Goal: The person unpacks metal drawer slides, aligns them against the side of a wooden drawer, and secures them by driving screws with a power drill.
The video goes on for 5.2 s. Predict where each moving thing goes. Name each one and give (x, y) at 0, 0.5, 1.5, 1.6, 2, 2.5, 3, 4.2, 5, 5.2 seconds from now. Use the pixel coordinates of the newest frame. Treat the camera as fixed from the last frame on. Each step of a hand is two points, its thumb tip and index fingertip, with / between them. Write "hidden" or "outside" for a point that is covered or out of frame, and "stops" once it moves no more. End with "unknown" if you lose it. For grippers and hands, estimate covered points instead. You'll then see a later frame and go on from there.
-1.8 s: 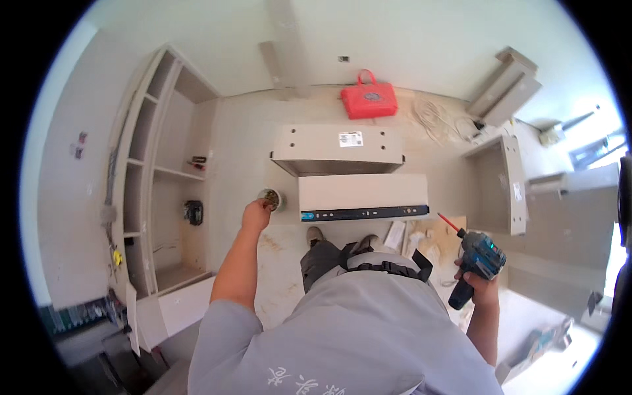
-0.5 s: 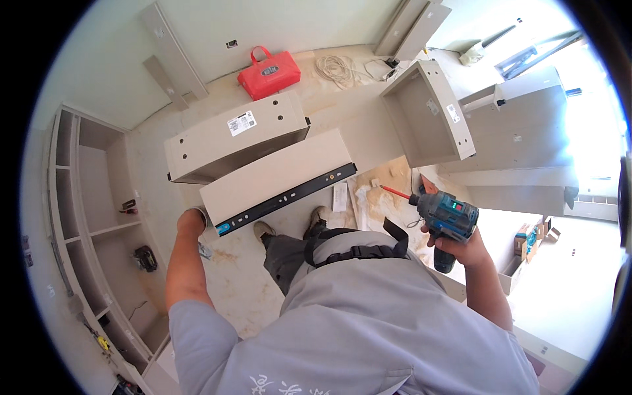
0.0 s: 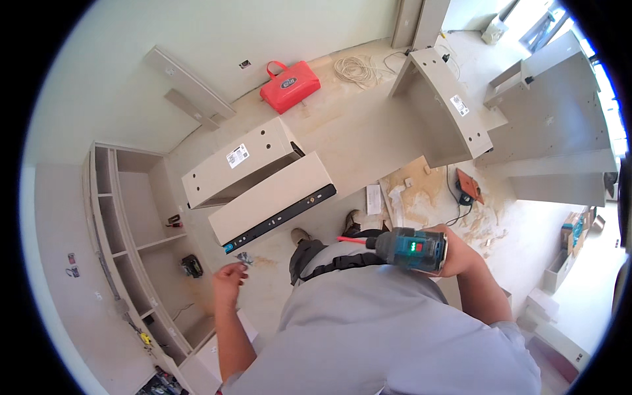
blue and black cordless drill: (411, 249) (395, 257) (346, 286) (348, 284) (355, 261) (323, 256) (293, 247) (246, 248) (429, 211) (428, 211)
black slide rail with blue tip: (280, 217) (280, 217) (280, 217) (280, 217) (280, 217) (280, 217) (280, 217) (280, 217) (291, 213) (304, 204)
small screw: hidden hidden hidden hidden (275, 222) (256, 230) (242, 240) hidden hidden hidden
left hand: (240, 265)/(243, 265) (309, 270)/(309, 262) (260, 292)/(257, 281) (258, 292)/(255, 275) (246, 248)/(237, 236) (244, 244)/(237, 237) (247, 243)/(238, 237) (247, 243)/(238, 235) (291, 232)/(268, 177) (309, 222)/(298, 159)
right hand: (415, 273)/(411, 255) (408, 279)/(391, 256) (352, 313)/(341, 288) (351, 315)/(336, 286) (340, 293)/(340, 238) (316, 287)/(314, 249) (299, 278)/(291, 250) (261, 261)/(249, 237) (420, 233)/(420, 216) (423, 230)/(424, 220)

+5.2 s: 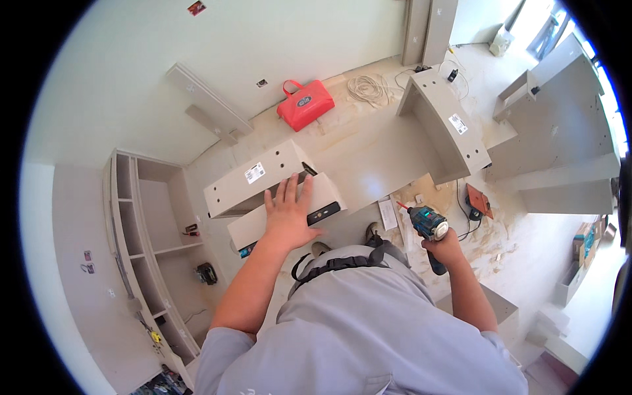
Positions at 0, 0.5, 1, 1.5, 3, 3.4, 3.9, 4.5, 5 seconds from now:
blue and black cordless drill: (429, 225) (436, 201) (413, 154) (311, 206) (400, 171) (419, 197) (378, 247) (319, 369) (313, 381)
beige wooden drawer: (284, 212) (334, 201) (314, 211) (317, 251) (326, 228) stops
left hand: (316, 234)/(307, 178) (277, 242)/(255, 186) (253, 278)/(236, 253) (309, 245)/(315, 235) (342, 225)/(345, 223) (319, 275)/(324, 275) (321, 302)/(327, 300) outside outside
right hand: (423, 243)/(425, 234) (428, 217)/(422, 199) (424, 175)/(390, 162) (330, 230)/(308, 223) (408, 206)/(381, 173) (423, 230)/(396, 203) (404, 270)/(386, 262) (347, 366)/(327, 370) (338, 378)/(319, 380)

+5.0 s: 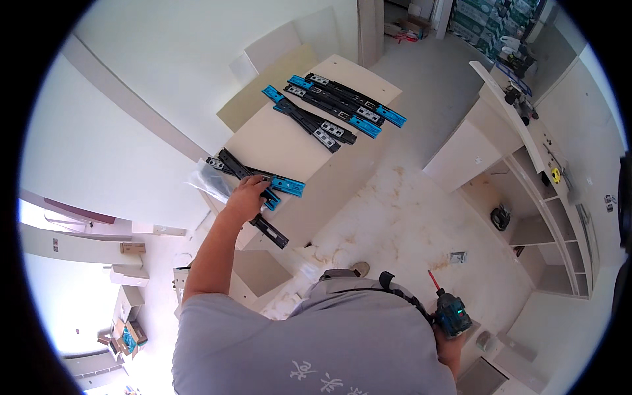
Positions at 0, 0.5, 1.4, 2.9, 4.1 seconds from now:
blue and black cordless drill: (451, 315) (450, 325) (463, 308) (492, 332) (465, 379)
black slide rail with blue tip: (247, 178) (230, 176) (463, 261) (491, 294) (441, 304)
wide black and blue outer slide channel: (247, 178) (230, 176) (469, 262) (465, 372) outside
left hand: (263, 199)/(269, 183) (244, 190)/(244, 178) (469, 199)/(474, 205) (432, 392)/outside (421, 307)/(434, 305)
right hand: (432, 328)/(444, 311) (430, 335)/(441, 318) (438, 315)/(455, 299) (476, 346)/(479, 313) outside/(443, 381)

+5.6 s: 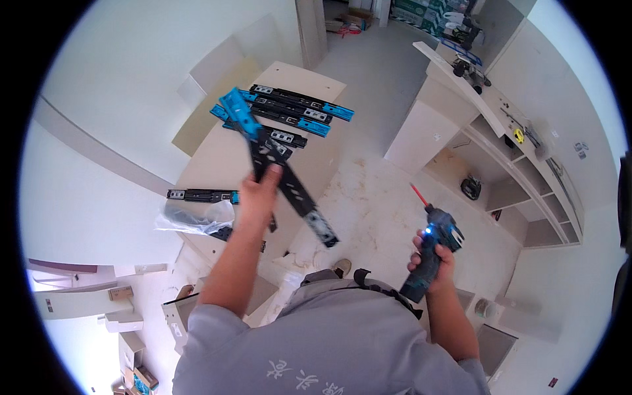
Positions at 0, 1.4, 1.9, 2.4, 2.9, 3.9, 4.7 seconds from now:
blue and black cordless drill: (438, 239) (432, 391) outside (443, 389) (441, 388) (435, 373) (437, 384)
black slide rail with blue tip: (267, 212) (464, 326) (460, 353) stops
small screw: hidden hidden hidden hidden hidden (468, 337) (470, 358)
left hand: (275, 167)/(276, 174) (456, 336)/(463, 335) (450, 362)/(458, 365) (473, 265)/(471, 264) (466, 267)/(463, 265) (472, 335)/(467, 338) (475, 318)/(473, 314)
right hand: (439, 247)/(420, 233) (426, 387)/(434, 377) (418, 393)/(420, 388) (444, 381)/(443, 377) (441, 377)/(439, 376) (431, 369)/(441, 366) (436, 374)/(438, 377)

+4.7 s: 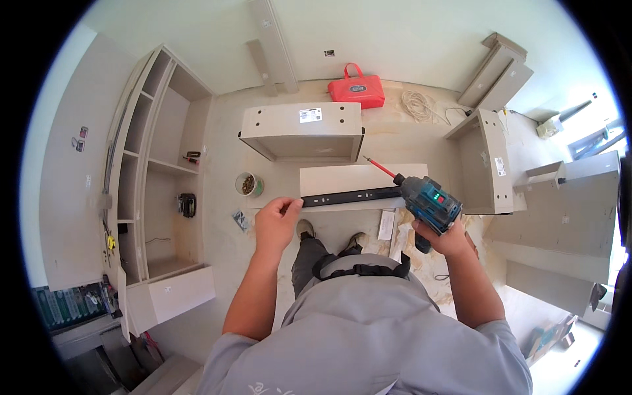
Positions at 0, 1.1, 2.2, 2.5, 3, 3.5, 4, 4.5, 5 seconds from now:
blue and black cordless drill: (431, 205) (433, 214) (436, 213) (435, 214) (438, 210) (392, 207) (388, 204) (348, 194) (343, 189)
black slide rail with blue tip: (363, 196) (362, 204) (362, 203) (362, 203) (361, 202) (352, 204) (350, 204) (328, 204) (327, 203)
small screw: (366, 158) (377, 162) (381, 160) (380, 159) (376, 159) (327, 205) (325, 205) hidden hidden
right hand: (413, 226)/(418, 208) (414, 231)/(419, 214) (415, 229)/(420, 210) (415, 229)/(419, 210) (418, 229)/(420, 198) (394, 237)/(388, 215) (393, 232)/(388, 212) (370, 207)/(374, 191) (370, 204)/(364, 184)

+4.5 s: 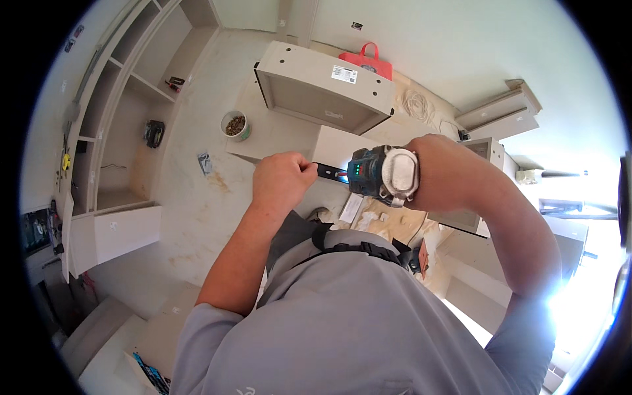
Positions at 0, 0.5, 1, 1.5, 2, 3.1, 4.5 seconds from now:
blue and black cordless drill: (381, 174) (374, 165) (444, 201) (450, 243) (448, 249) (426, 274) (469, 261)
black slide rail with blue tip: (338, 175) (336, 173) (374, 187) stops
left hand: (312, 169)/(303, 170) (313, 167)/(304, 168) (255, 154)/(255, 150) (236, 131)/(237, 131) (237, 130)/(236, 131) (297, 197)/(302, 198) (393, 201)/(400, 188)
right hand: (404, 196)/(408, 180) (402, 192)/(398, 168) (425, 218)/(425, 189) (427, 251)/(434, 230) (424, 257)/(434, 235) (410, 288)/(412, 266) (447, 266)/(456, 239)

